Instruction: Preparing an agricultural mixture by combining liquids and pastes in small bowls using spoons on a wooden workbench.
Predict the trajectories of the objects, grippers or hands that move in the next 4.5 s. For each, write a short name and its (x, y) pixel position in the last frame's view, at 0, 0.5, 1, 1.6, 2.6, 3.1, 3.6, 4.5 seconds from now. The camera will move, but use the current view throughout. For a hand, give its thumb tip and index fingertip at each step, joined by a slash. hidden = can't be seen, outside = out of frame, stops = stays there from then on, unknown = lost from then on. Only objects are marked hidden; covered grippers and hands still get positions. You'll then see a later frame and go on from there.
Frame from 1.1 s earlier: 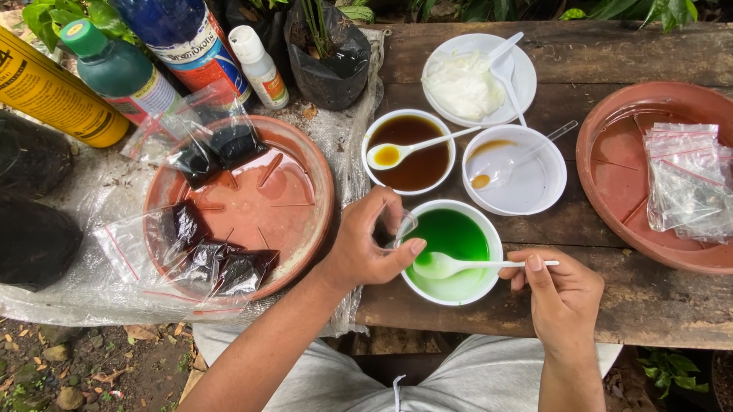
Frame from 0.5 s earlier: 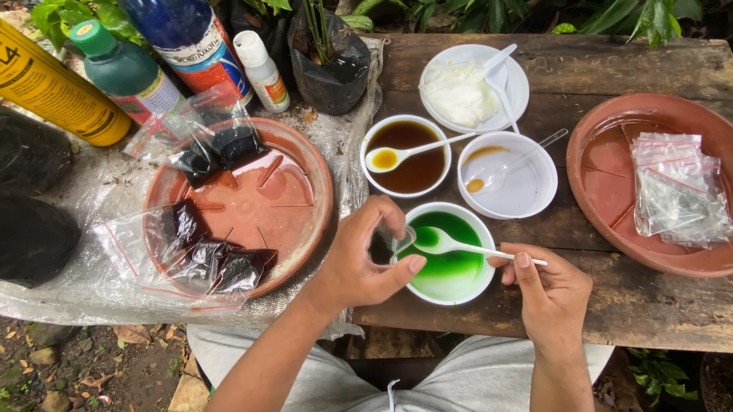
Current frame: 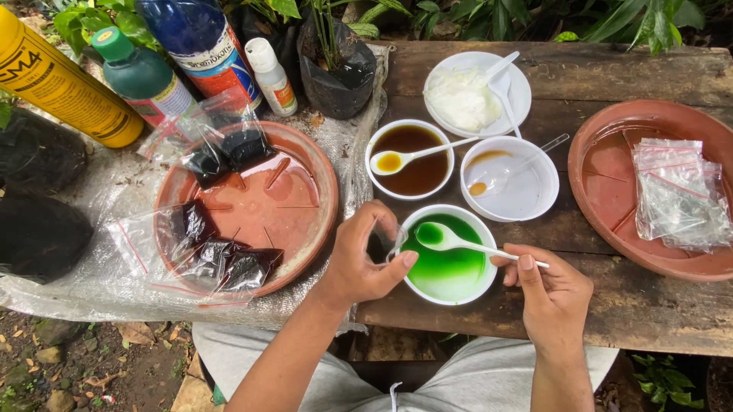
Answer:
white plastic spoon: (467, 245) (470, 246) (472, 245) (490, 237) (467, 252) (485, 269) (471, 257) (472, 249)
right hand: (523, 255)/(507, 246) (525, 256)/(509, 249) (528, 256)/(513, 248) (563, 254)/(544, 244) (538, 277)/(517, 261) (546, 253)/(525, 257) (527, 252)/(511, 249) (530, 252)/(513, 247)

